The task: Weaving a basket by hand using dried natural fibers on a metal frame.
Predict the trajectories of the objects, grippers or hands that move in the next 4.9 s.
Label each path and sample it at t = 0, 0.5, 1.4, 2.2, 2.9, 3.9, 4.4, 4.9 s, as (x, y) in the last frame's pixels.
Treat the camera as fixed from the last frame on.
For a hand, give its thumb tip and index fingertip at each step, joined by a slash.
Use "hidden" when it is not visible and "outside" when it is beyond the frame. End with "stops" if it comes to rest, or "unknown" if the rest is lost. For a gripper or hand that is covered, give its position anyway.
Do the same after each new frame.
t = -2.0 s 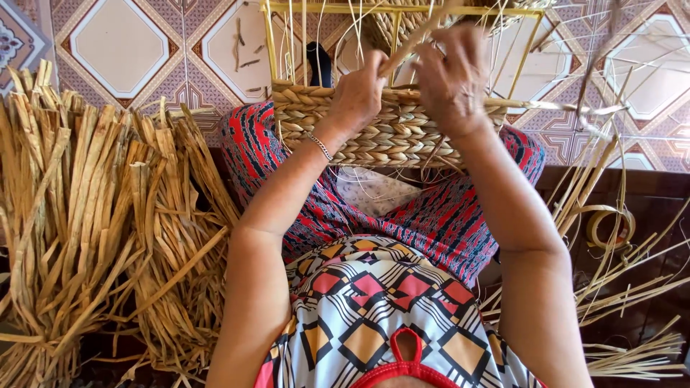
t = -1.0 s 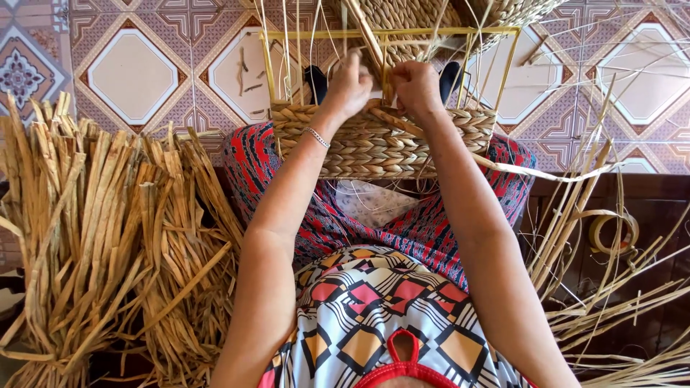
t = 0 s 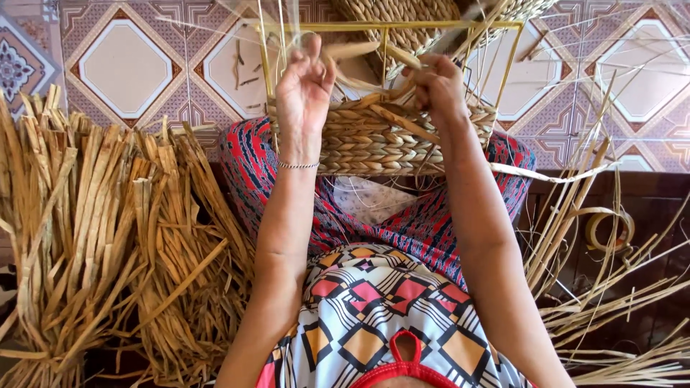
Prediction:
long dried fiber strand: (361, 48) (440, 65) (381, 73) (442, 133) (490, 133) (454, 147) (455, 160) (479, 166)
long dried fiber strand: (507, 169) (507, 169) (438, 146) (440, 151) (506, 179) (446, 114) (432, 115) (511, 130)
left hand: (302, 58)/(297, 48) (384, 101)/(386, 88) (352, 41)/(348, 47) (391, 93)/(383, 105) (394, 86)/(394, 86) (406, 102)/(401, 100) (405, 87)/(400, 83) (398, 85)/(400, 89)
right hand: (419, 72)/(418, 60) (456, 95)/(448, 103) (453, 141)/(448, 141) (512, 152)/(516, 150) (419, 152)/(434, 120) (416, 102)/(424, 100) (428, 115)/(445, 116) (575, 159)/(587, 142)

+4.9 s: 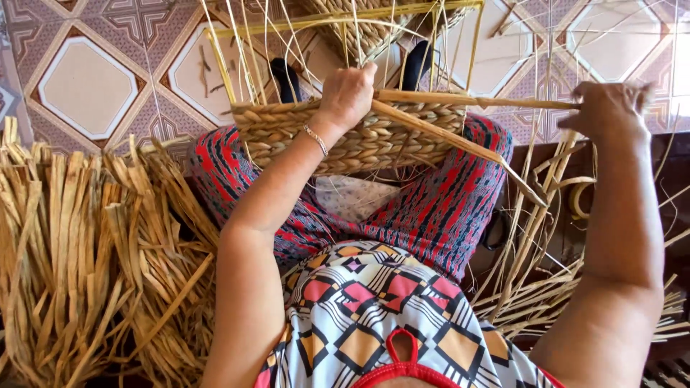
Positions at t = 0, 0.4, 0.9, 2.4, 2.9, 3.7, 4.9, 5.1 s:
long dried fiber strand: (458, 142) (431, 102) (422, 73) (464, 110) (459, 96) (465, 86) (455, 128) (439, 137)
long dried fiber strand: (485, 102) (523, 113) (444, 144) (452, 144) (452, 144) (452, 144) (436, 85) (501, 78)
left hand: (365, 68)/(369, 72) (378, 82)/(385, 77) (406, 109)/(385, 99) (374, 68)/(363, 4) (304, 34)/(280, 5) (308, 5)/outside (399, 85)/(397, 84) (395, 90)/(393, 93)
right hand: (553, 124)/(563, 105) (436, 122)/(440, 124) (440, 67)/(469, 57) (512, 135)/(521, 137) (530, 116)/(542, 125) (548, 75)/(559, 71) (433, 87)/(450, 83) (404, 91)/(429, 82)

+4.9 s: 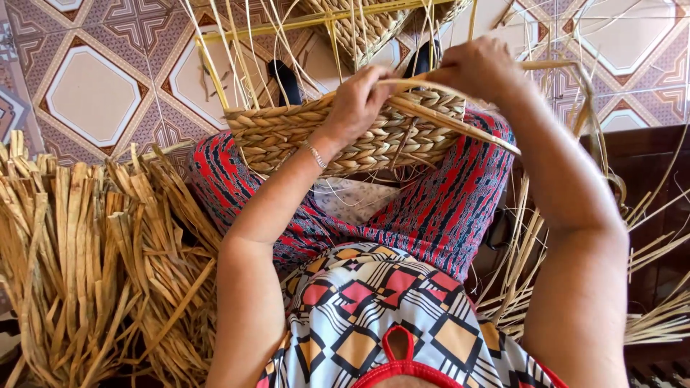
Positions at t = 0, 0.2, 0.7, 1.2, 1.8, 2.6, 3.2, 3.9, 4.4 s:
long dried fiber strand: (453, 124) (437, 134) (410, 113) (437, 95) (441, 80) (521, 76) (527, 108) (485, 123) (462, 109)
long dried fiber strand: (431, 82) (496, 71) (411, 97) (436, 116) (465, 138) (422, 107) (425, 100) (445, 72) (432, 73)
left hand: (393, 84)/(391, 83) (389, 90)/(387, 93) (390, 73)/(387, 58) (394, 86)/(407, 86) (407, 92)/(406, 87) (398, 86)/(398, 84) (398, 63)/(406, 59) (437, 105)/(415, 97) (413, 82)/(409, 78)
right hand: (428, 84)/(445, 80) (399, 90)/(423, 80) (420, 95)/(431, 98) (449, 98)/(465, 95) (451, 80)/(482, 82) (408, 80)/(437, 79) (431, 113)/(440, 93) (449, 72)/(477, 66) (436, 74)/(453, 69)

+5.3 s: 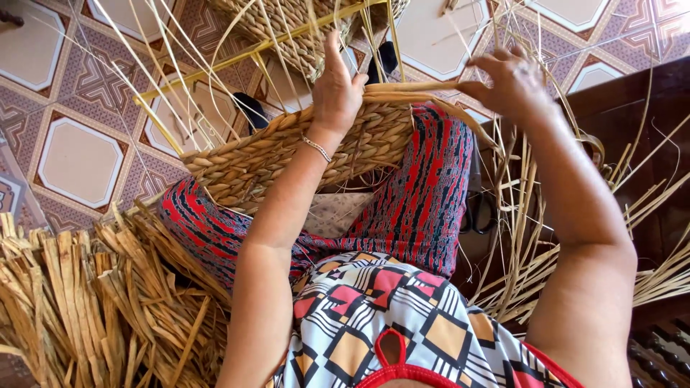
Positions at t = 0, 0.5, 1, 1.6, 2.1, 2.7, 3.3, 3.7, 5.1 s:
long dried fiber strand: (453, 110) (397, 80) (394, 70) (392, 84) (392, 87) (443, 79) (421, 88) stops
long dried fiber strand: (431, 86) (435, 100) (439, 113) (428, 113) (423, 114) (417, 102) (381, 30) (380, 18) (425, 18)
left hand: (364, 69)/(339, 32) (368, 85)/(377, 82) (395, 80)/(378, 86) (377, 91)/(375, 91) (374, 76)/(371, 71) (371, 63)/(377, 48) (383, 70)/(369, 43) (384, 69)/(387, 69) (388, 67)/(387, 52)
right hand: (456, 85)/(470, 78) (414, 69)/(422, 66) (415, 61)/(438, 52) (396, 80)/(409, 76) (401, 80)/(408, 79) (436, 120)/(447, 108) (426, 21)/(428, 24) (393, 25)/(382, 29) (460, 24)/(446, 42)

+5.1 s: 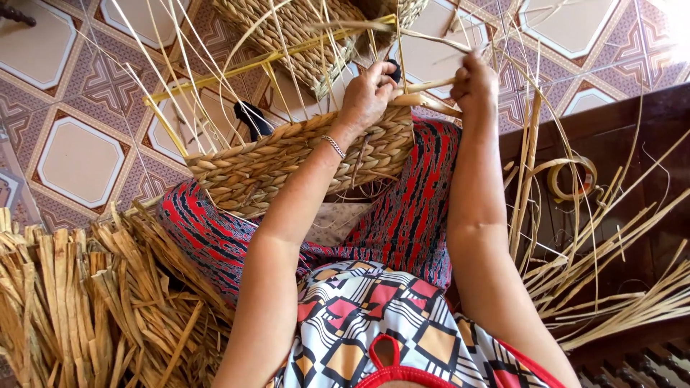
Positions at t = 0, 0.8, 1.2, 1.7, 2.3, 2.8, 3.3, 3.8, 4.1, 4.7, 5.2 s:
long dried fiber strand: (429, 103) (492, 103) (452, 47) (432, 36) (399, 36) (390, 49) (440, 233) (435, 232) (403, 236) (389, 81) (262, 112)
long dried fiber strand: (431, 39) (273, 83) (288, 88) (355, 138) (335, 170) (328, 177) (377, 104) (323, 128) (323, 134) (392, 98) (389, 135)
left hand: (394, 84)/(394, 70) (402, 84)/(404, 84) (389, 83)/(396, 78) (395, 104)/(399, 88) (395, 61)/(383, 42) (395, 62)/(383, 42) (361, 91)/(373, 95) (285, 133)/(311, 127) (287, 138)/(328, 132) (381, 81)/(392, 79) (389, 111)/(391, 104)
right hand: (465, 46)/(451, 62) (408, 76)/(409, 65) (416, 80)/(420, 79) (410, 69)/(414, 66) (401, 78)/(394, 73) (402, 65)/(392, 70) (400, 65)/(400, 67) (418, 72)/(415, 62) (400, 90)/(391, 81) (401, 82)/(400, 78) (381, 80)/(384, 83)

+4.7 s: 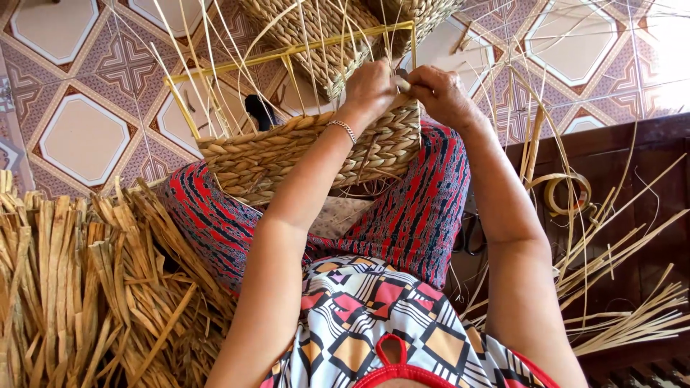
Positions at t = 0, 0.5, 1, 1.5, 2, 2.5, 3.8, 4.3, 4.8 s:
long dried fiber strand: (402, 84) (276, 99) (236, 119) (206, 109) (375, 109) (370, 114) (342, 82) (287, 71) (301, 117)
long dried fiber strand: (401, 102) (396, 136) (361, 166) (280, 113) (290, 43) (325, 143) (273, 125) (368, 109) hidden
left hand: (392, 85)/(403, 84) (399, 113)/(402, 107) (351, 106)/(354, 107) (360, 95)/(362, 90) (372, 85)/(371, 85) (382, 110)/(353, 57) (362, 106)/(361, 101) (355, 94)/(360, 96) (359, 117)/(339, 94)
right hand: (412, 87)/(412, 83) (393, 83)/(396, 86) (399, 79)/(401, 81) (394, 96)/(387, 86) (391, 87)/(392, 87) (385, 91)/(384, 94) (381, 91)/(377, 91) (380, 89)/(377, 90) (369, 89)/(370, 97)

